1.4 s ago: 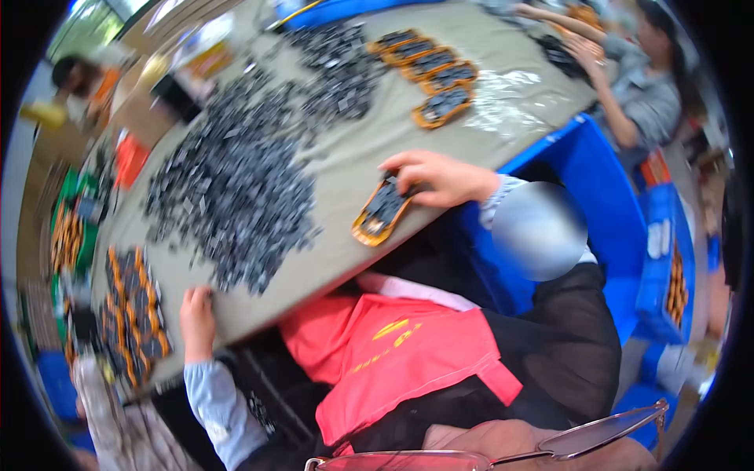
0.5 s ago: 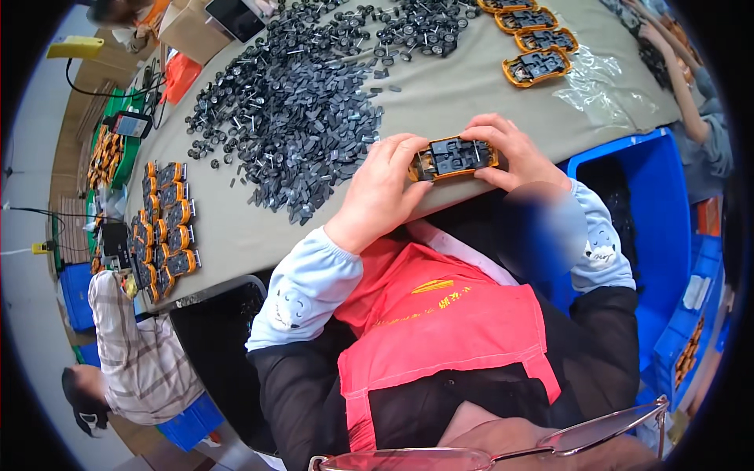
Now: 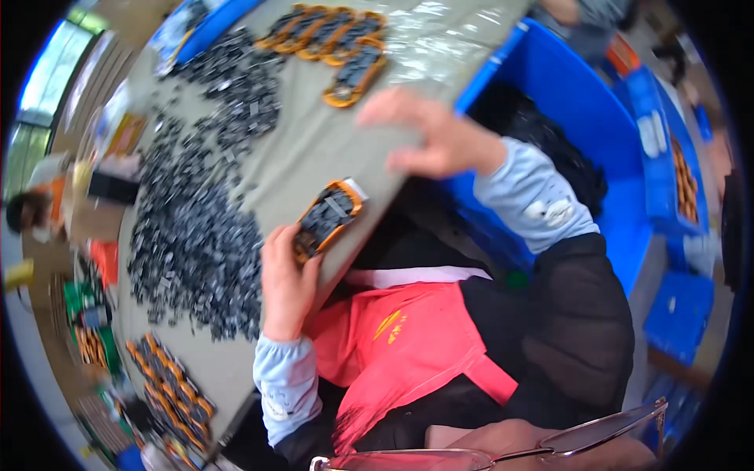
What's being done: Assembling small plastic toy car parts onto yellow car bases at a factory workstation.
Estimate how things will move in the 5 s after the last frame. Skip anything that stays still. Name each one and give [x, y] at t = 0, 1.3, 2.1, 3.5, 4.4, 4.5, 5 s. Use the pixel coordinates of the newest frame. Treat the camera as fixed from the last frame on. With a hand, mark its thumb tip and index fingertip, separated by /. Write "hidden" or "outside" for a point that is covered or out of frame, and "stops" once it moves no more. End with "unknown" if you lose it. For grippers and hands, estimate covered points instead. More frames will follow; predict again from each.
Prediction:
yellow toy car body: [328, 219] [319, 230] [317, 232] [278, 273] [302, 244] [288, 247] [228, 373]
black car chassis plate: hidden hidden [397, 124] [276, 273] [301, 242] [287, 246] [228, 373]
left hand: [315, 259]/[298, 228] [310, 268]/[288, 241] [319, 263]/[294, 238] [326, 257]/[283, 225] [326, 246]/[312, 230] [309, 249]/[290, 234] [258, 312]/[255, 293]
right hand: [396, 160]/[368, 124] [530, 173]/[526, 156] [427, 113]/[403, 102] [350, 234]/[322, 227] [341, 204]/[333, 191] [338, 202]/[331, 188] [298, 274]/[273, 262]

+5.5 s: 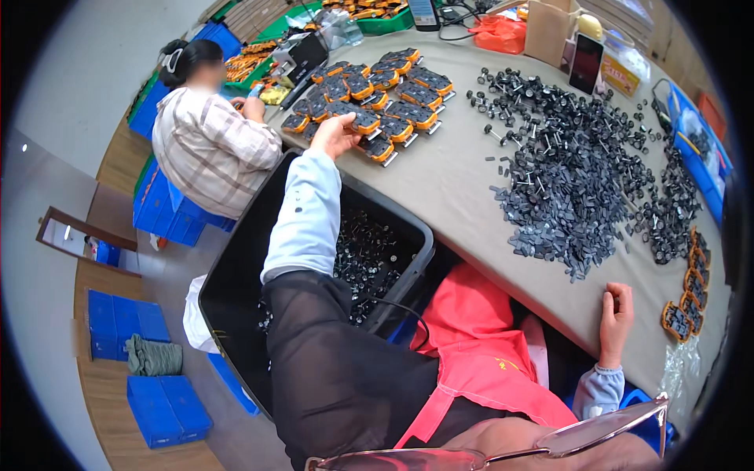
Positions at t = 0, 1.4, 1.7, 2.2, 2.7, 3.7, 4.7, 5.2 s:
yellow toy car body: [353, 119] [365, 109] stops
yellow toy car body: [676, 321] [633, 314] [630, 313] [630, 312] [630, 310] [626, 324] [619, 307] [619, 307]
left hand: [356, 112]/[361, 116] [615, 238]/[618, 241] [616, 276]/[621, 278] [591, 293]/[597, 290] [587, 294]/[599, 299] [591, 310]/[596, 311] [523, 161]/[526, 158] [539, 136]/[539, 129]
right hand: [612, 297]/[613, 291] [626, 336]/[648, 307] [623, 334]/[645, 306] [621, 332]/[645, 306] [621, 330]/[644, 305] [617, 343]/[637, 313] [626, 201]/[632, 199] [666, 220]/[661, 222]

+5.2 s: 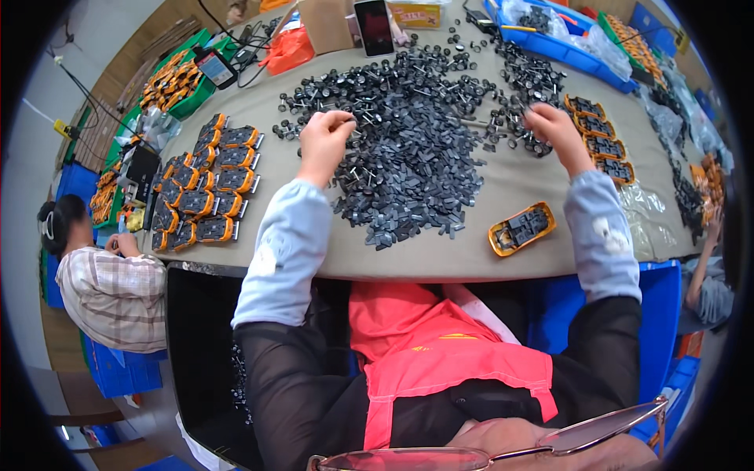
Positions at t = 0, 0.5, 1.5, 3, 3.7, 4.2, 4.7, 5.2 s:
yellow toy car body: [522, 228] [522, 228] [522, 224] [520, 230] [506, 225] [496, 220] [505, 225] [514, 229]
black car chassis plate: hidden hidden hidden hidden hidden hidden [630, 293] [595, 243]
axle with black wheels: [349, 121] [436, 241] [494, 231] [497, 233] [482, 229] [471, 223] [481, 227] [488, 233]
axle with black wheels: [527, 114] [564, 200] [565, 199] [542, 226] [516, 221] [504, 216] [517, 221] [531, 226]
left hand: [353, 129]/[350, 121] [432, 269]/[439, 258] [496, 248]/[505, 215] [496, 249]/[509, 216] [479, 247]/[486, 213] [469, 244]/[474, 209] [478, 248]/[484, 213] [488, 246]/[497, 214]
right hand: [530, 118]/[527, 123] [560, 211]/[570, 205] [566, 223]/[565, 212] [539, 249]/[538, 233] [625, 293]/[622, 293] [565, 338]/[569, 335] [634, 303]/[637, 298] [598, 234]/[603, 225]

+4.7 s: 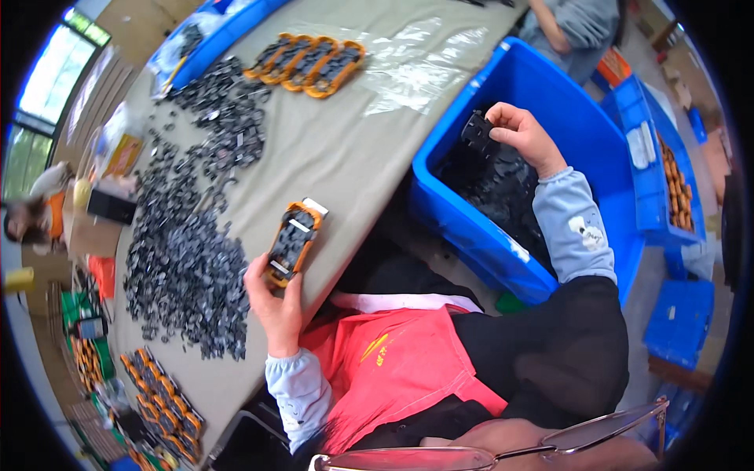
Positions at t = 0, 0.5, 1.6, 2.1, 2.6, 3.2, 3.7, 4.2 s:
yellow toy car body: [293, 243] [274, 260] [247, 294] [249, 285] [259, 278] [248, 265] [211, 361] [187, 431]
black car chassis plate: [477, 134] [363, 164] [244, 295] [246, 283] [256, 276] [247, 265] [211, 364] [184, 430]
left hand: [298, 279]/[268, 257] [300, 272]/[270, 253] [302, 275]/[257, 252] [301, 277]/[280, 263] [302, 279]/[281, 260] [277, 281]/[255, 272] [230, 317]/[218, 299] [181, 425]/[182, 421]
right hand: [494, 136]/[491, 130] [378, 139]/[374, 127] [313, 259]/[287, 256] [302, 242]/[284, 228] [300, 232]/[295, 221] [296, 222]/[289, 214] [268, 285]/[245, 273] [307, 228]/[303, 228]

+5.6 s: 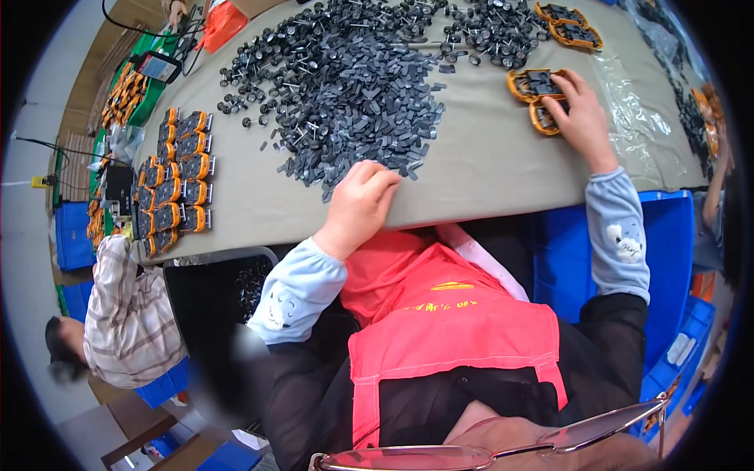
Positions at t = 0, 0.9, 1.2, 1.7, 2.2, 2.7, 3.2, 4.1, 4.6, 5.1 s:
yellow toy car body: [551, 115] [522, 145] [502, 170] [487, 175] [478, 181] [479, 190] [518, 171] stops
yellow toy car body: [538, 84] [517, 87] stops
axle with black wheels: hidden hidden hidden hidden hidden hidden hidden [315, 131] [284, 107] [399, 180]
axle with black wheels: hidden hidden hidden hidden hidden hidden hidden [445, 47] [495, 88] [538, 120]
small flat gray plastic piece: hidden [415, 172] [418, 168] [436, 165] [456, 162] hidden hidden hidden hidden hidden
left hand: [396, 187]/[398, 181] [415, 180]/[412, 175] [409, 176]/[406, 173] [409, 176]/[415, 169] [437, 196]/[452, 188] [438, 220]/[444, 209] [293, 151]/[295, 146] [318, 144]/[316, 125] [273, 108]/[276, 99] [394, 198]/[401, 189]
right hand: [549, 98]/[556, 77] [530, 150]/[535, 119] [507, 175]/[508, 141] [495, 192]/[487, 147] [495, 190]/[470, 158] [495, 200]/[474, 167] [526, 178]/[513, 135] [454, 48]/[448, 41] [509, 99]/[503, 91] [544, 134]/[540, 122]

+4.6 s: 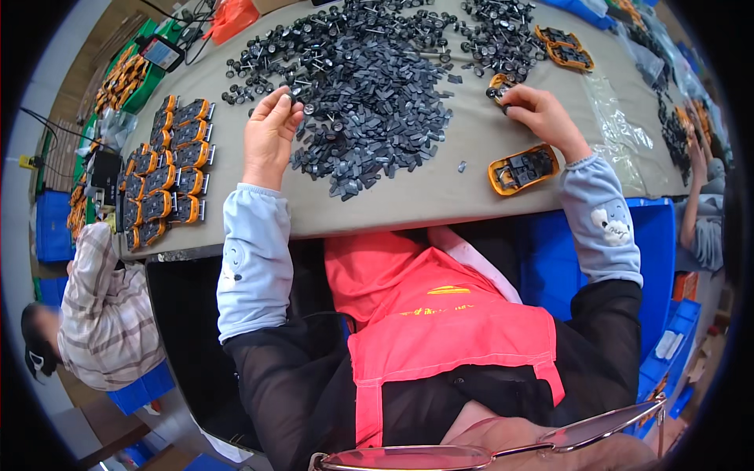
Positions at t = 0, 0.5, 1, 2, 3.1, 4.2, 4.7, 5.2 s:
axle with black wheels: [296, 99] [409, 178] [468, 185] [476, 182] hidden [487, 169] stops
axle with black wheels: [498, 100] [537, 130] [529, 152] [527, 153] [523, 159] [533, 165] stops
left hand: [286, 98]/[289, 90] [403, 195]/[412, 186] [468, 208]/[475, 177] [480, 205]/[477, 171] [495, 208]/[502, 173] [485, 189]/[499, 156] stops
right hand: [511, 111]/[506, 104] [542, 144]/[539, 133] [539, 174]/[538, 164] [535, 176]/[536, 164] [529, 185]/[530, 172] [536, 191]/[539, 178] stops

